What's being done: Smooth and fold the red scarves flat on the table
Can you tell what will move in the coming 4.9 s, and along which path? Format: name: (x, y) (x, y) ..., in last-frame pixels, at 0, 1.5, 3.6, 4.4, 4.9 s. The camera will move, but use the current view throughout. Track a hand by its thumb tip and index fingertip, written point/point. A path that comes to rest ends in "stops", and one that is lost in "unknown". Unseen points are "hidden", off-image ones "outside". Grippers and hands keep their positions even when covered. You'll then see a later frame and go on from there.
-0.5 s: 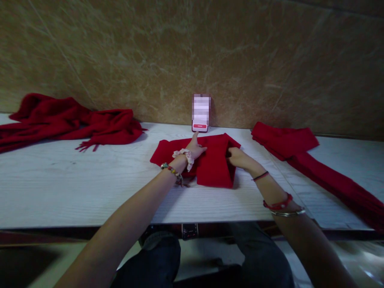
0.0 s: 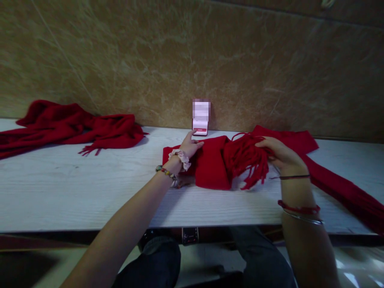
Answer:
red fringed scarf: (211, 162) (206, 160) (208, 156) (216, 157) (221, 154)
left hand: (203, 145)/(199, 132) (173, 138)/(170, 137) (178, 149)/(178, 142) (212, 157)/(213, 150) (214, 174)/(226, 170)
right hand: (249, 146)/(249, 148) (234, 147)/(233, 145) (234, 134)/(236, 127) (233, 162)/(231, 157) (234, 147)/(240, 139)

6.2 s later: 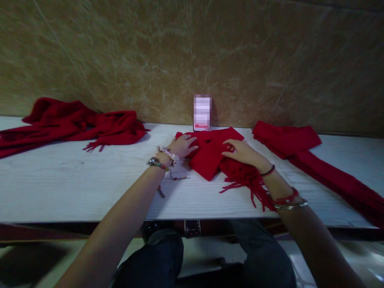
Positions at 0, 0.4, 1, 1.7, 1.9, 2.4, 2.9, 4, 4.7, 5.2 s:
red fringed scarf: (213, 154) (210, 155) (213, 157) (210, 160) (207, 161) (206, 164) (206, 162) (210, 163) (204, 161) (205, 160)
left hand: (197, 145)/(198, 138) (187, 140)/(194, 131) (203, 162)/(212, 159) (191, 176)/(207, 166) (178, 145)/(181, 135) (192, 172)/(196, 152) (178, 160)/(190, 146) (195, 172)/(203, 170) (178, 140)/(174, 130) (173, 138)/(170, 128)
right hand: (225, 152)/(223, 145) (224, 151)/(219, 145) (237, 146)/(224, 140) (240, 145)/(227, 138) (226, 152)/(216, 144) (212, 160)/(205, 151) (217, 154)/(207, 151) (220, 154)/(212, 149) (228, 140)/(229, 132) (233, 137)/(234, 129)

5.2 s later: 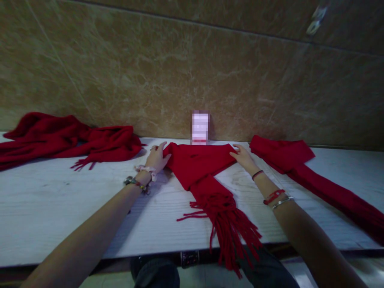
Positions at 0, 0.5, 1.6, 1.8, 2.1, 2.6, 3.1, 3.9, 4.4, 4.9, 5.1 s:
red fringed scarf: (204, 176) (202, 176) (196, 178) (196, 178) (197, 178) (201, 173) (193, 172) (192, 173) (193, 174) (194, 177) (195, 177)
left hand: (171, 154)/(168, 143) (181, 178)/(197, 163) (170, 166)/(175, 159) (178, 164)/(179, 162) (180, 163)/(182, 161) (187, 166)/(193, 154) (184, 170)/(195, 167) (182, 169)/(195, 167) (183, 170)/(195, 168) (193, 183)/(201, 172) (194, 181)/(201, 171)
right hand: (231, 152)/(231, 144) (209, 187)/(205, 173) (209, 201)/(207, 193) (212, 179)/(211, 177) (229, 161)/(228, 153) (231, 153)/(229, 146) (194, 200)/(185, 185) (190, 226)/(182, 223) (213, 194)/(205, 191) (207, 203)/(202, 203) (213, 195)/(205, 194)

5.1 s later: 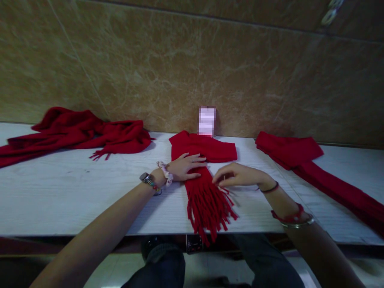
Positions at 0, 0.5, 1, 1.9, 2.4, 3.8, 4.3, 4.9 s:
red fringed scarf: (202, 170) (200, 169) (199, 171) (198, 168) (198, 167) (214, 174) (204, 175) (199, 172)
left hand: (200, 174)/(207, 164) (200, 163)/(204, 157) (201, 158)/(203, 158) (193, 154)/(193, 156) (191, 154)/(190, 146) (198, 174)/(214, 172) (182, 176)/(207, 178) (192, 163)/(200, 156)
right hand: (218, 186)/(211, 185) (219, 156)/(218, 148) (207, 163)/(208, 147) (215, 158)/(213, 143) (224, 161)/(222, 152) (238, 151)/(239, 139) (241, 148)/(242, 139) (218, 163)/(213, 159)

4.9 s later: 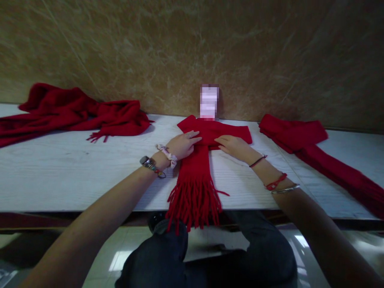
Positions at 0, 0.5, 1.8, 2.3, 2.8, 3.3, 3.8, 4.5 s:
left hand: (192, 146)/(201, 139) (188, 150)/(199, 147) (198, 151)/(202, 141) (196, 150)/(200, 143) (192, 144)/(195, 141) stops
right hand: (219, 146)/(214, 142) (222, 147)/(216, 149) (220, 148)/(216, 139) (226, 145)/(224, 134) (225, 145)/(219, 132) (233, 142)/(227, 137) (239, 141)/(229, 130) (230, 142)/(225, 135)

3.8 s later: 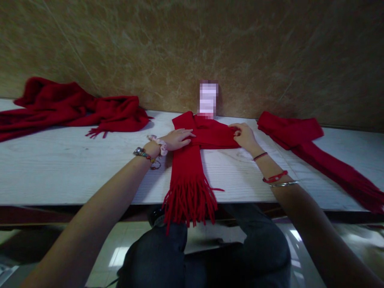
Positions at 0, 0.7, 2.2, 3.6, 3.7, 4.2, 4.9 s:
right hand: (238, 137)/(227, 127) (229, 138)/(224, 131) (234, 131)/(238, 121) (205, 165)/(201, 157) (209, 172)/(205, 164) (232, 141)/(238, 128) (228, 127)/(234, 116)

